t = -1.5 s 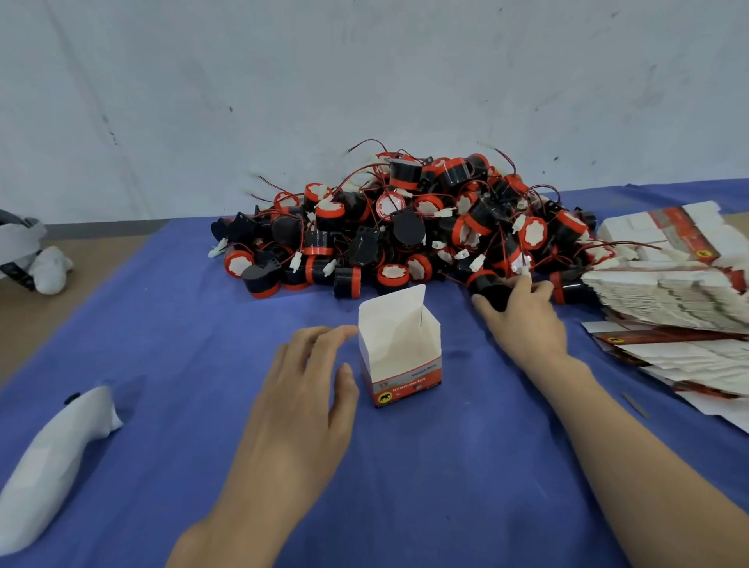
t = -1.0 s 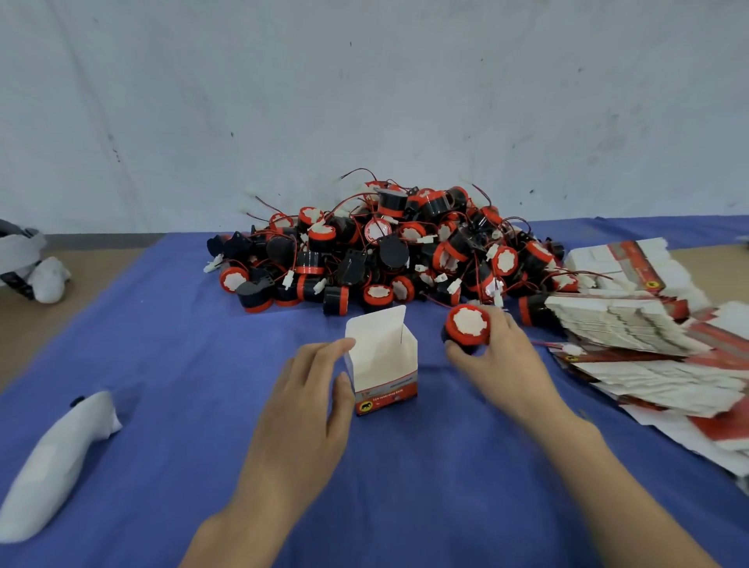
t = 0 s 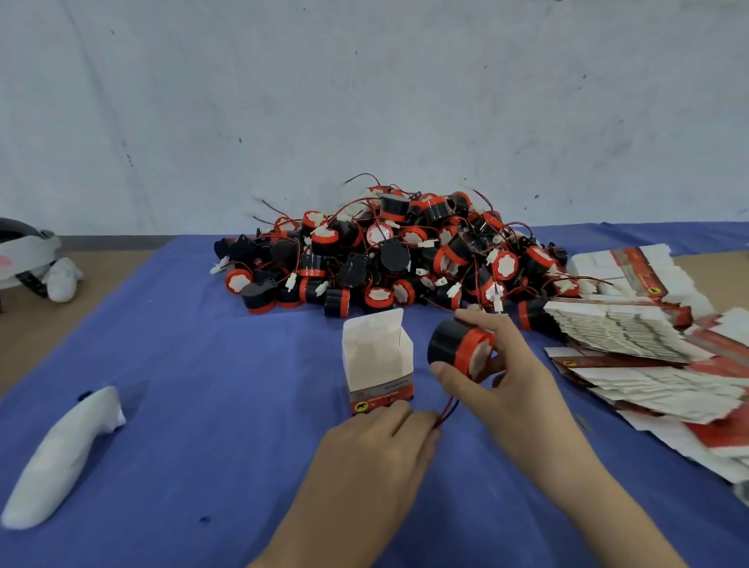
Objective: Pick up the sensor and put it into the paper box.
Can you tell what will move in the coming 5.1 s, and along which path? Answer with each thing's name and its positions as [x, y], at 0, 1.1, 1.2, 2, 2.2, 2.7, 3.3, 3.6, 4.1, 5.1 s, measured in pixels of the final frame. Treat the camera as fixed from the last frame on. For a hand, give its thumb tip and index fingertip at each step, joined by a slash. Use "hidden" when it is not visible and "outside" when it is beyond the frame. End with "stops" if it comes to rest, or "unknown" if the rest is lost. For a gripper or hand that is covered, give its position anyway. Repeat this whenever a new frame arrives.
red and white paper box: [378, 367] [378, 367] [378, 367] [378, 367] [378, 367] [378, 367] [378, 367] [365, 351] [363, 378] [315, 401]
round black and red sensor: [460, 349] [400, 403] [392, 403] [388, 399] [388, 398] [359, 382] [355, 381] [347, 382] [342, 387] [353, 390]
left hand: [434, 429]/[431, 432] [359, 377]/[330, 329] [349, 367]/[336, 339] [381, 381]/[390, 361] [380, 382]/[384, 357] [334, 361]/[345, 359] [331, 357]/[342, 366] [322, 356]/[333, 364] [325, 359]/[330, 358] [344, 377]/[353, 362]
right hand: [433, 373]/[454, 319] [364, 455]/[382, 380] [361, 451]/[375, 375] [372, 437]/[379, 368] [371, 433]/[380, 365] [441, 352]/[456, 301] [383, 402]/[418, 320] [372, 415]/[383, 336] [377, 418]/[382, 363] [361, 444]/[365, 378]

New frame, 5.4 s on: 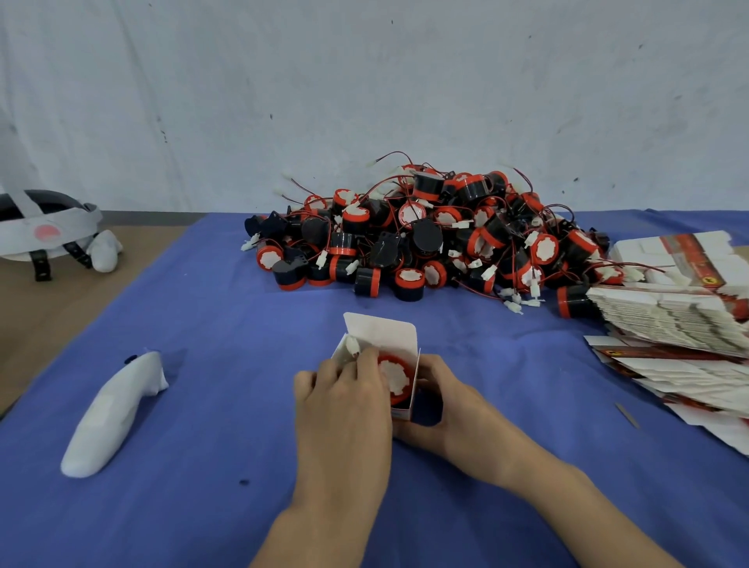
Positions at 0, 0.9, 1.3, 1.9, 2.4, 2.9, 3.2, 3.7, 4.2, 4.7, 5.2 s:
red and white paper box: [390, 363] [388, 375] [390, 374] [389, 370] [389, 376] [385, 377] [382, 375] [385, 380] [385, 381] [383, 383] [383, 389]
round black and red sensor: [394, 378] [386, 383] [387, 381] [386, 381] [389, 384] [383, 386] [383, 386] [382, 388] [384, 388] [385, 390] [396, 387]
left hand: [373, 403]/[377, 370] [355, 390]/[370, 357] [358, 367]/[349, 341] [357, 375]/[365, 349] [355, 376]/[364, 366] [370, 386]/[373, 350] [392, 406]/[366, 353] [352, 369]/[367, 336] [353, 374]/[370, 352] [345, 389]/[347, 395] [344, 376]/[352, 351]
right hand: [386, 425]/[394, 363] [416, 380]/[405, 334] [382, 395]/[390, 382] [375, 400]/[394, 383] [379, 416]/[386, 391] [392, 377]/[379, 376] [392, 379]/[389, 384] [394, 385]/[397, 395] [375, 423]/[403, 393] [378, 423]/[404, 393] [410, 422]/[422, 337]

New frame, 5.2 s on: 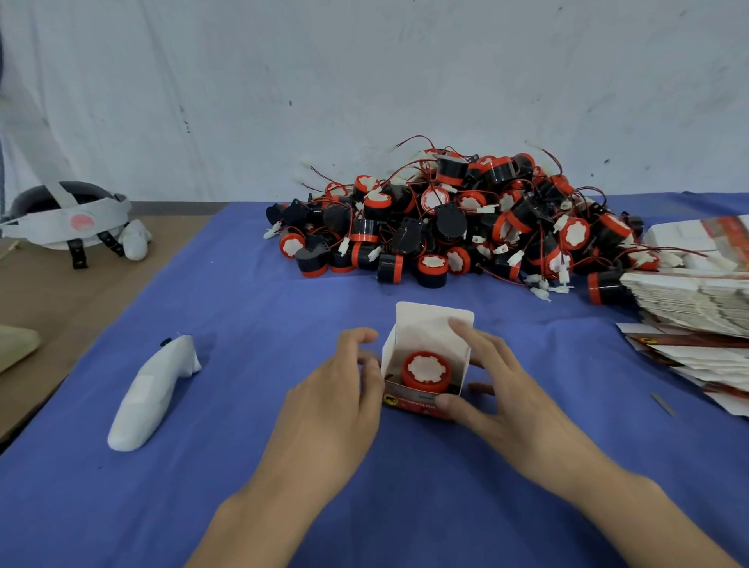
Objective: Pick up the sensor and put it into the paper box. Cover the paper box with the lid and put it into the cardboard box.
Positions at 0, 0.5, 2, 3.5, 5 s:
red and white paper box: [426, 368] [426, 372] [427, 381] [440, 389] [442, 389]
left hand: [374, 360]/[381, 335] [360, 377]/[402, 345] [381, 360]/[401, 316] [422, 375]/[431, 374] [433, 400]/[438, 352]
right hand: [441, 406]/[451, 321] [465, 398]/[463, 343] [449, 390]/[459, 387] [436, 413]/[431, 360] [450, 397]/[432, 362]

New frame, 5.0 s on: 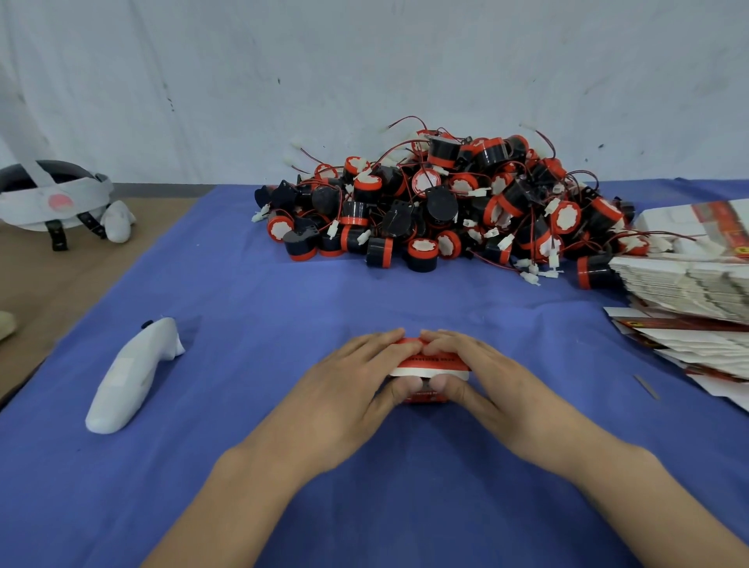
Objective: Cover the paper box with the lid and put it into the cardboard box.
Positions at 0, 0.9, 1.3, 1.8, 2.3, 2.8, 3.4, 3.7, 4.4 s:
left hand: [416, 381]/[424, 334] [399, 375]/[423, 335] [403, 385]/[422, 337] [394, 389]/[415, 362] [391, 388]/[407, 380] [408, 396]/[425, 374] [412, 393]/[409, 376] [434, 386]/[431, 355] [435, 399]/[427, 366]
right hand: [434, 379]/[417, 344] [448, 369]/[422, 348] [447, 374]/[418, 359] [438, 394]/[414, 363] [440, 393]/[437, 394] [436, 389]/[445, 386] [450, 389]/[456, 380] [433, 390]/[428, 356] [439, 397]/[436, 375]

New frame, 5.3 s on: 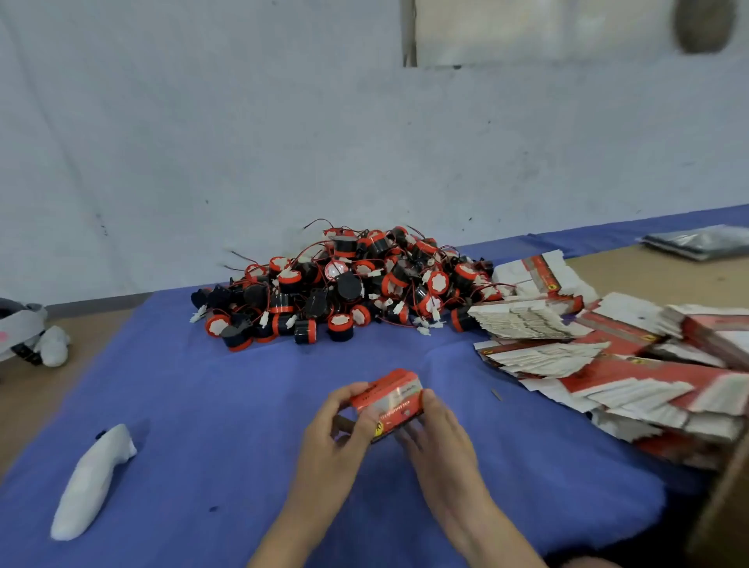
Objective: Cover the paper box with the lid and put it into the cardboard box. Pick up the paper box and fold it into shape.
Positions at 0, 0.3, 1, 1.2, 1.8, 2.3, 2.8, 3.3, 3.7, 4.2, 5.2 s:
red and white paper box: [387, 404] [598, 365] hidden hidden hidden hidden hidden hidden hidden hidden hidden
red and white paper box blank: hidden hidden hidden hidden [521, 352] [521, 352] [502, 346] [498, 351] [486, 343] [450, 334] [326, 383]
left hand: [378, 407]/[373, 389] [583, 375]/[570, 349] outside [566, 364]/[587, 355] [354, 417]/[362, 416] [353, 419]/[363, 414] [356, 420]/[366, 416] [355, 418]/[367, 415] [356, 420]/[365, 418] [364, 401]/[361, 378] [344, 397]/[343, 363]
right hand: [417, 396]/[407, 391] [601, 383]/[570, 358] outside [564, 374]/[560, 344] [410, 381]/[401, 376] [497, 372]/[521, 356] [509, 357]/[520, 352] [514, 353]/[514, 352] [502, 339]/[517, 349] [463, 305]/[460, 311] [333, 362]/[335, 345]

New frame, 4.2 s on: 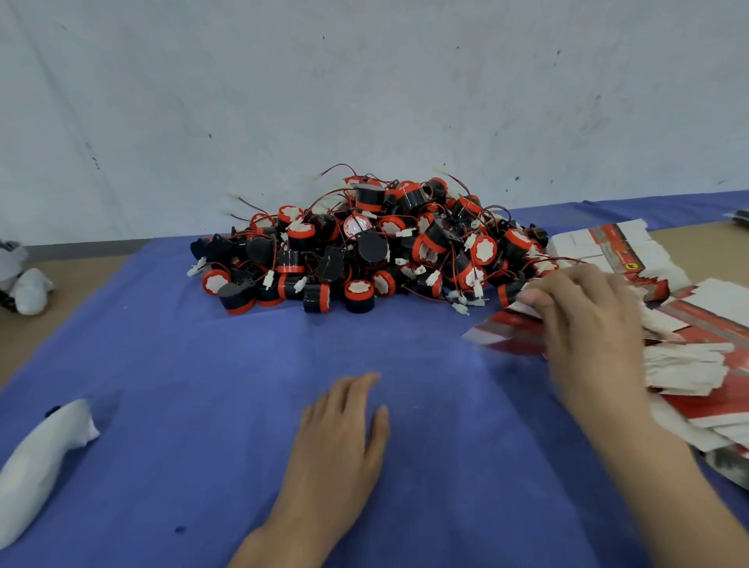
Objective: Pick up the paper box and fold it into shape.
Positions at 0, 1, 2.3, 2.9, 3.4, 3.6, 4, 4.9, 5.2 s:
red and white paper box blank: [521, 327] [337, 397] [324, 423] [331, 424] [336, 426] [331, 422] [331, 423] [350, 431] [354, 432]
left hand: [387, 404]/[383, 371] [363, 415]/[363, 361] [368, 428]/[322, 352] [380, 436]/[332, 357] [379, 429]/[333, 356] [353, 403]/[325, 348] [340, 391]/[305, 318] [347, 396]/[330, 324] [352, 423]/[336, 330]
right hand: [543, 286]/[531, 293] [349, 355]/[353, 331] [370, 387]/[334, 345] [385, 382]/[332, 370] [387, 377]/[329, 377] [368, 387]/[337, 360] [356, 392]/[350, 338] [352, 406]/[348, 375] [363, 419]/[357, 380]

